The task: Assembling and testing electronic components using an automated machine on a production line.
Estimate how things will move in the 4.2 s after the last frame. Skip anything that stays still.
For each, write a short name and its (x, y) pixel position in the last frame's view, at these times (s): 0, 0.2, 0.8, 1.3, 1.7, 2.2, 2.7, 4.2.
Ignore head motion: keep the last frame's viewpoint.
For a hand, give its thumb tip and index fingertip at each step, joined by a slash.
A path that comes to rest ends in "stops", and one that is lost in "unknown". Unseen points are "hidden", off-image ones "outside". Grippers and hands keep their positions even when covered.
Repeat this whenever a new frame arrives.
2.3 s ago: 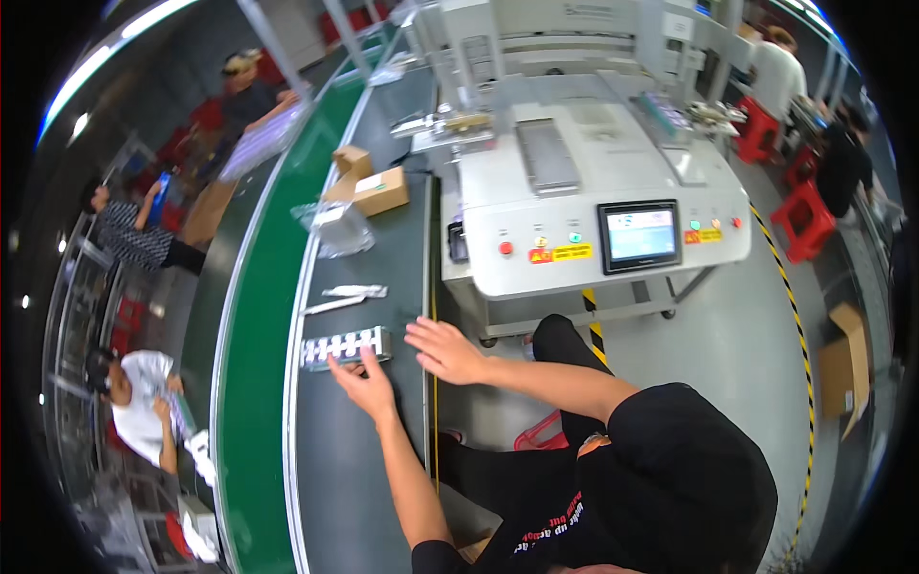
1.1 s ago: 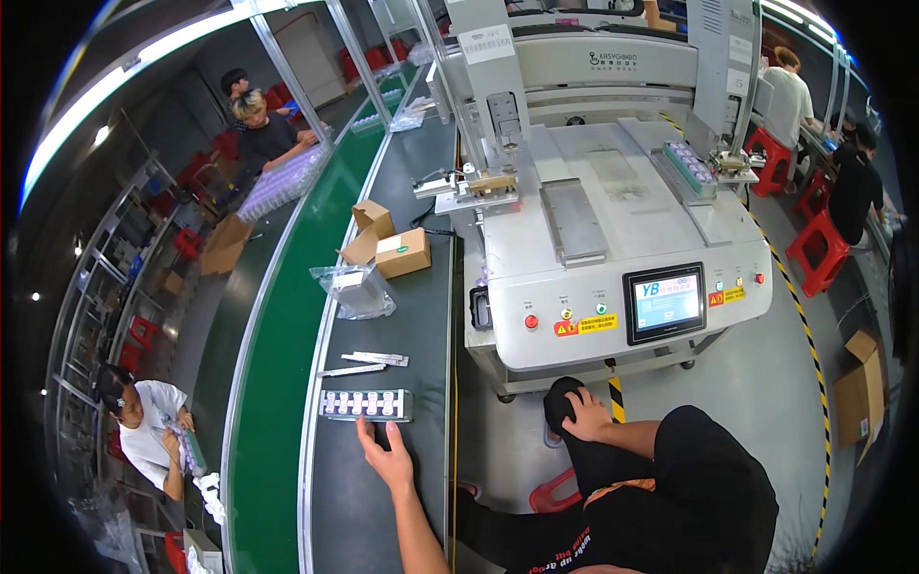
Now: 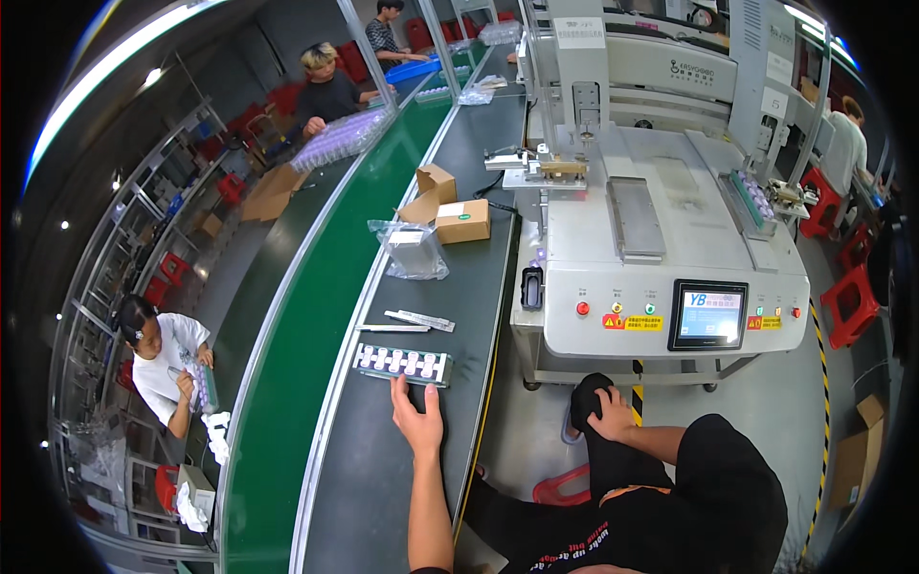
green fixture tray of purple parts: (751, 201) (751, 201) (751, 201) (751, 201) (751, 201) (751, 201) (751, 201) (758, 226)
right hand: (592, 420)/(599, 393) (593, 418)/(600, 392) (594, 418)/(601, 391) (596, 417)/(603, 390) (589, 417)/(597, 391) (586, 418)/(594, 392) (586, 420)/(594, 394) (765, 247)/(775, 245)

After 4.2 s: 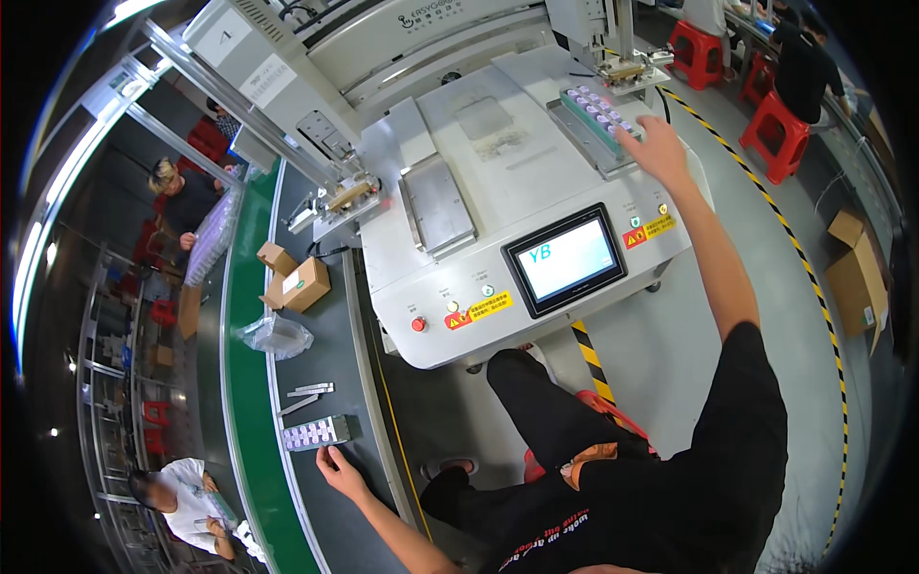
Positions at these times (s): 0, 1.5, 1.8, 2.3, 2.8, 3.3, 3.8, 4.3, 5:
green fixture tray of purple parts: (600, 121) (358, 567) outside outside outside stops
green fixture tray of purple parts: (221, 508) (221, 508) (221, 508) (221, 508) (309, 494) (381, 514) (407, 465) (464, 195) (448, 192)
left hand: (331, 452)/(323, 449) (405, 546)/(378, 548) outside/(368, 567) outside (314, 477)/(283, 496) (398, 528)/(364, 494) (344, 529)/(310, 514) (350, 500)/(333, 496) (353, 498)/(340, 495)
right hand: (624, 136)/(639, 126) (384, 511)/(349, 506) (383, 487)/(365, 477) (389, 501)/(371, 492) (385, 501)/(374, 495) (409, 506)/(383, 501) (439, 465)/(433, 463) (474, 202)/(498, 186) (445, 194)/(468, 183)

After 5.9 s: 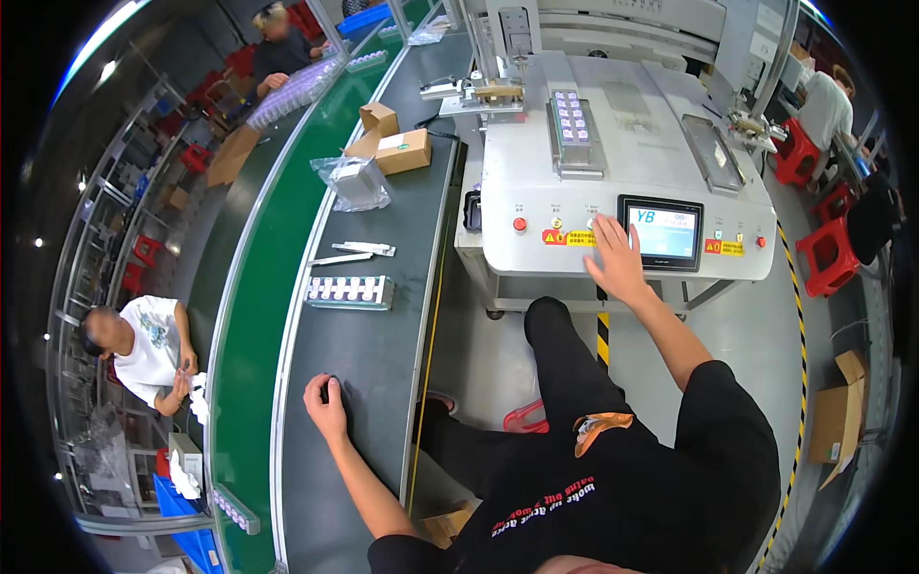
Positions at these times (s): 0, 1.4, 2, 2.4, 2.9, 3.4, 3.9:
green fixture tray of purple parts: (349, 291) (566, 264) (717, 143) (718, 148) (715, 136) stops
left hand: (331, 385)/(327, 381) (328, 386)/(324, 384) (321, 399)/(320, 391) (319, 399)/(319, 393) (324, 390)/(324, 387) (335, 384)/(333, 382) (374, 271)/(359, 258)
right hand: (589, 259)/(598, 226) (574, 292)/(567, 282) (706, 165)/(719, 157) (710, 168)/(726, 161) (709, 256)/(716, 238) stops

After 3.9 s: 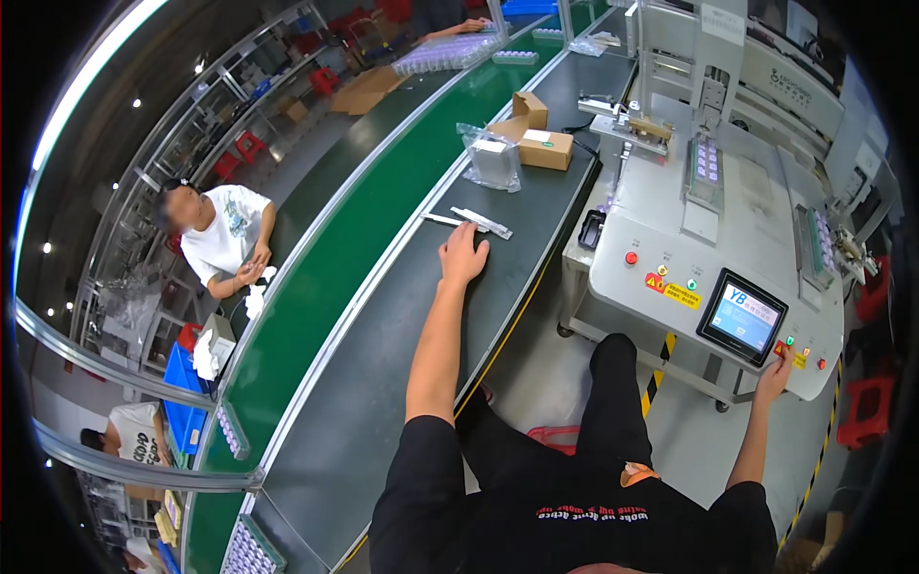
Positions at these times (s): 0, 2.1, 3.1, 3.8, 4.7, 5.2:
folded silver-white strip: (451, 221) (362, 338) (491, 423) (475, 362) (351, 350) (360, 342)
left hand: (484, 246)/(474, 228) (376, 342)/(382, 343) (471, 409)/(470, 413) (421, 320)/(432, 321) (358, 332)/(365, 334) (367, 330)/(369, 326)
right hand: (781, 362)/(787, 348) (373, 320)/(371, 321) (487, 430)/(494, 439) (513, 377)/(519, 398) (377, 346)/(383, 352) (385, 338)/(384, 339)

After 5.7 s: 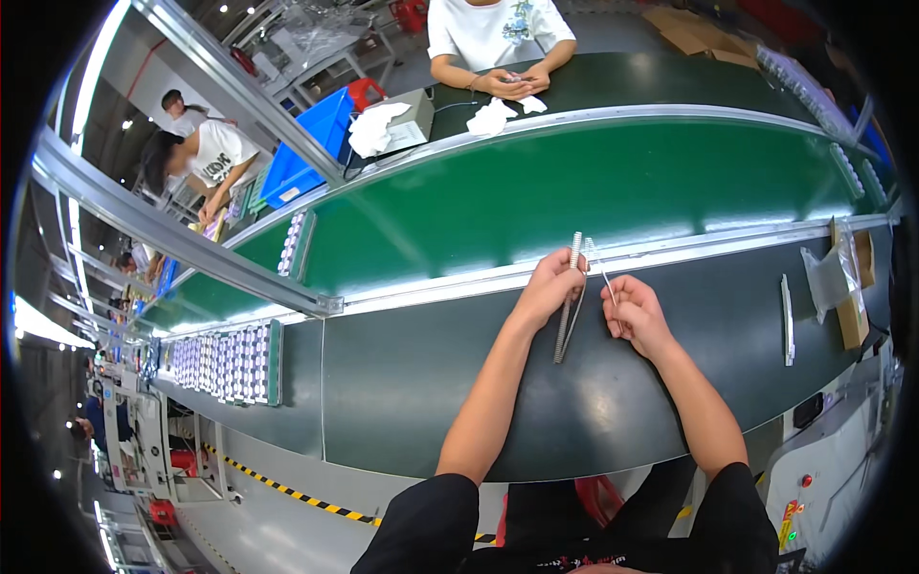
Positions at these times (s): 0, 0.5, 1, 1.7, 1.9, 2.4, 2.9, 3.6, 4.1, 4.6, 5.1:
folded silver-white strip: (572, 298) (582, 304) (591, 300) (580, 279) (577, 279) (572, 279) (583, 276) (604, 289) (605, 302) (611, 298) (619, 306)
left hand: (583, 278)/(584, 272) (586, 266)/(593, 270) (498, 225)/(524, 235) (423, 246)/(444, 251) (413, 252)/(433, 256) (401, 259)/(423, 261) (415, 250)/(438, 260) (488, 223)/(511, 241) (525, 214)/(542, 237) (608, 260)/(613, 238) (624, 290)/(632, 266)
right hand: (610, 307)/(605, 297) (619, 280)/(607, 283) (659, 252)/(639, 267) (669, 248)/(653, 269) (664, 255)/(652, 277) (652, 267)/(652, 290) (666, 253)/(659, 273) (697, 227)/(701, 256) (686, 234)/(691, 260) (675, 253)/(644, 243) (653, 267)/(637, 258)

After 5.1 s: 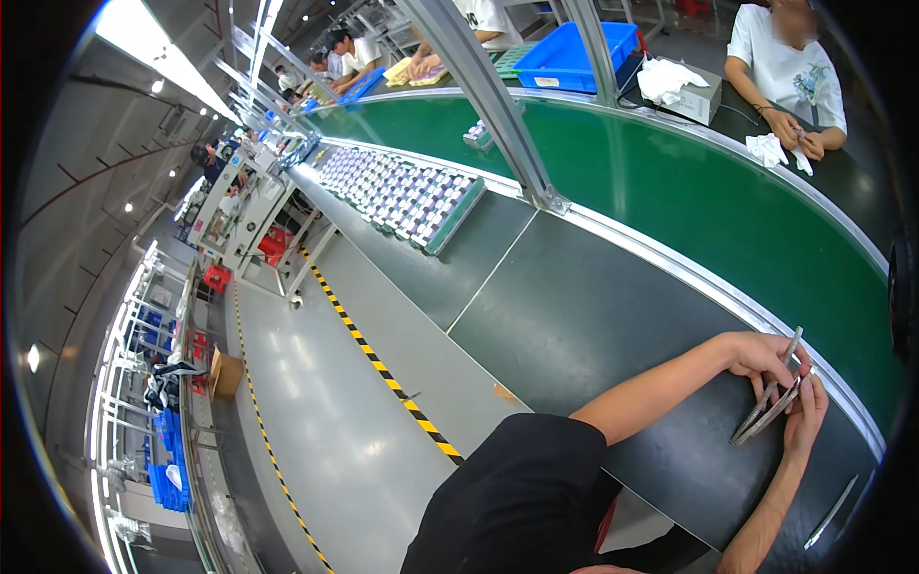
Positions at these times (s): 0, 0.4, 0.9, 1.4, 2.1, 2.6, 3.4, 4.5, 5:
folded silver-white strip: (770, 393) (764, 388) (752, 389) (741, 391) (740, 393) (743, 388) (770, 309) stops
left hand: (788, 386)/(801, 371) (787, 376)/(788, 372) (768, 374)/(772, 370) (760, 396)/(756, 389) (760, 398)/(754, 395) (770, 385)/(762, 384) (763, 269)/(765, 283) (766, 282)/(768, 283) (771, 298)/(774, 292)
right hand: (809, 385)/(804, 367) (815, 386)/(807, 383) (802, 369)/(787, 384) (793, 370)/(779, 381) (794, 372)/(792, 356) (788, 371)/(786, 355) (776, 375)/(779, 350) (784, 368)/(794, 357) (783, 369)/(787, 360)

